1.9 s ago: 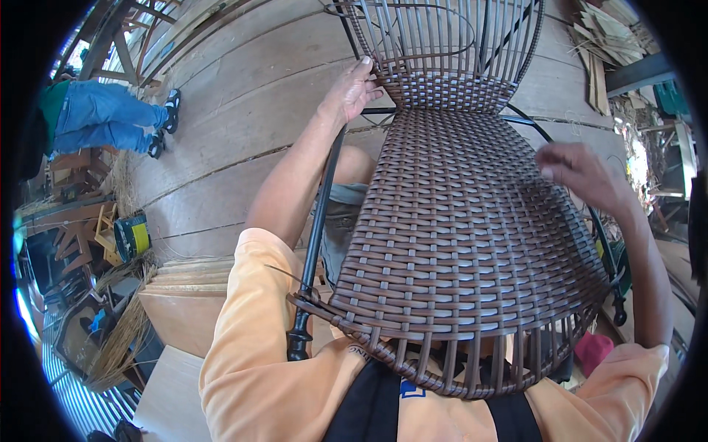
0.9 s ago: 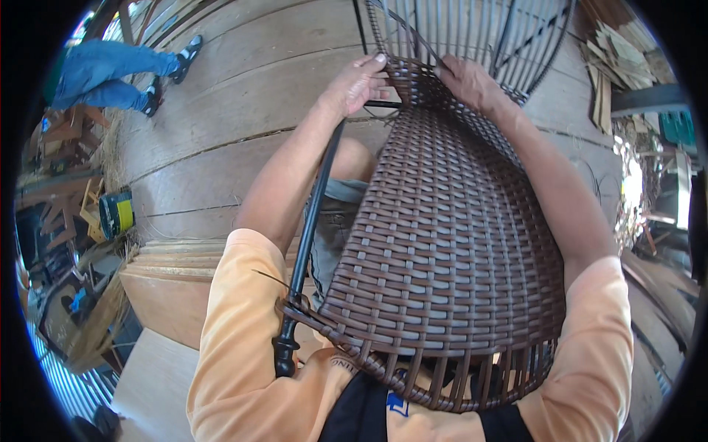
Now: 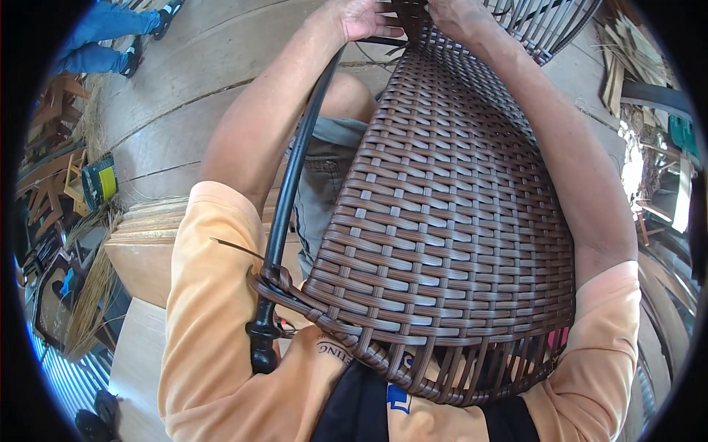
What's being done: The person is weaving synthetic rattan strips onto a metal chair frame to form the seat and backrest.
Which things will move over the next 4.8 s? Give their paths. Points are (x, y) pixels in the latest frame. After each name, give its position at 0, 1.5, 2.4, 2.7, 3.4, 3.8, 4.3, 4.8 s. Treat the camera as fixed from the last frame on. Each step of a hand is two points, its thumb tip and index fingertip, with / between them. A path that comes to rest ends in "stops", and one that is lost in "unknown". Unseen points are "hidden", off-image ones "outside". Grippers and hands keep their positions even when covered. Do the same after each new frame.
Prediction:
brown woven rattan chair with metal frame: (445, 105) (439, 94) (436, 94) (439, 91) (440, 92) (448, 91) (445, 94) (441, 94)
left hand: outside/(411, 2) outside outside outside outside/(383, 1) outside outside/(374, 1) outside/(369, 1)
right hand: (435, 10)/outside (434, 3)/outside (432, 3)/outside (432, 2)/outside (573, 96)/(568, 94) outside (463, 1)/(466, 19) (469, 6)/(468, 24)

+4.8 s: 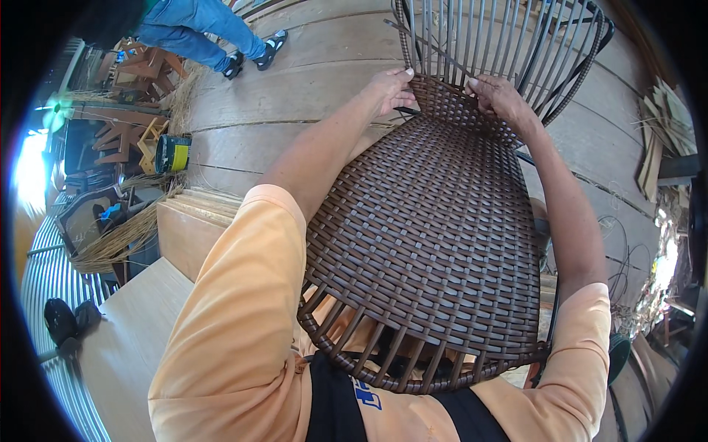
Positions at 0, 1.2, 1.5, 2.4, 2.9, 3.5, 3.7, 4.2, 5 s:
long brown synthetic rattan strip: (445, 56) (469, 67) (468, 60) (432, 48) (434, 57) (431, 49) (430, 46) (427, 39) (439, 39)
left hand: (413, 72)/(409, 74) (419, 75)/(417, 73) (429, 73)/(428, 72) (414, 71)/(423, 78) (419, 71)/(427, 80) (426, 69)/(430, 75) (429, 73)/(434, 75) (425, 69)/(430, 74) (406, 46)/(437, 71)
right hand: (472, 78)/(473, 96) (479, 76)/(478, 89) (486, 79)/(488, 89) (461, 54)/(455, 40) (444, 73)/(430, 62) (439, 70)/(435, 67) (432, 71)/(425, 67) (451, 73)/(433, 68) (445, 74)/(427, 69)

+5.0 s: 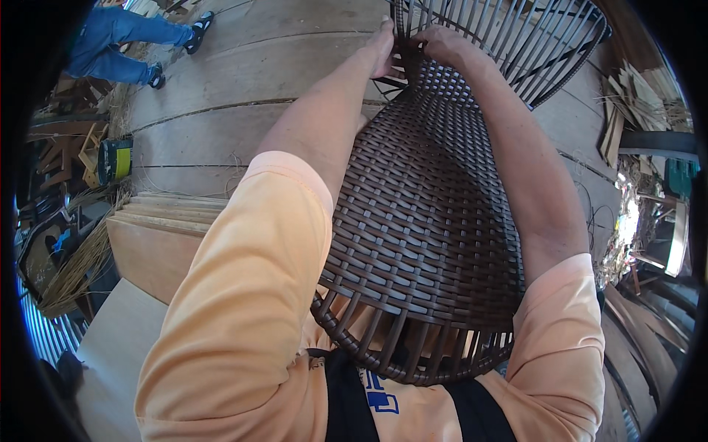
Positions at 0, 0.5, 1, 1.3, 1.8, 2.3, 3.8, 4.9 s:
brown woven rattan chair with metal frame: (434, 138) (439, 141) (445, 142) (445, 142) (443, 137) (444, 135) (458, 129) (458, 129)
long brown synthetic rattan strip: (426, 13) (427, 15) (452, 41) (487, 10) (448, 6) (482, 8) outside outside
left hand: (390, 18)/(419, 45) (393, 25)/(417, 42) (446, 8)/(455, 36) unknown
right hand: (431, 49)/(410, 42) (435, 44)/(420, 38) (463, 58)/(462, 77) (477, 24)/(474, 32) (486, 65)/(486, 74) (489, 130)/(492, 127) outside (327, 23)/(328, 24)

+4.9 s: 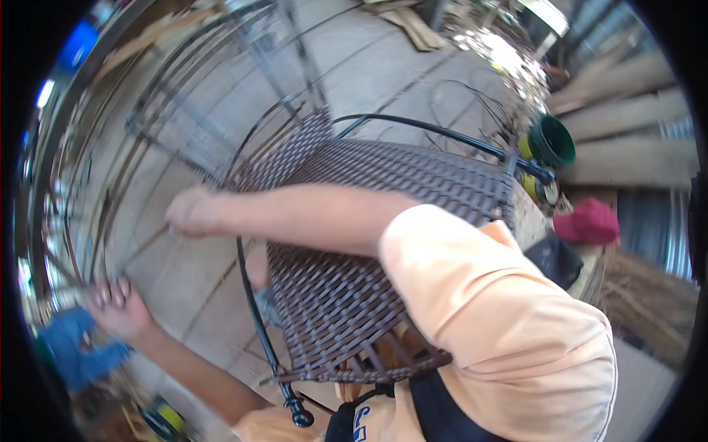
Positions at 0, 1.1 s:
long brown synthetic rattan strip: (127, 260) (134, 192)
left hand: (89, 306)/(100, 304) (204, 241)/(206, 235)
right hand: (180, 228)/(182, 226) (435, 13)/(427, 11)

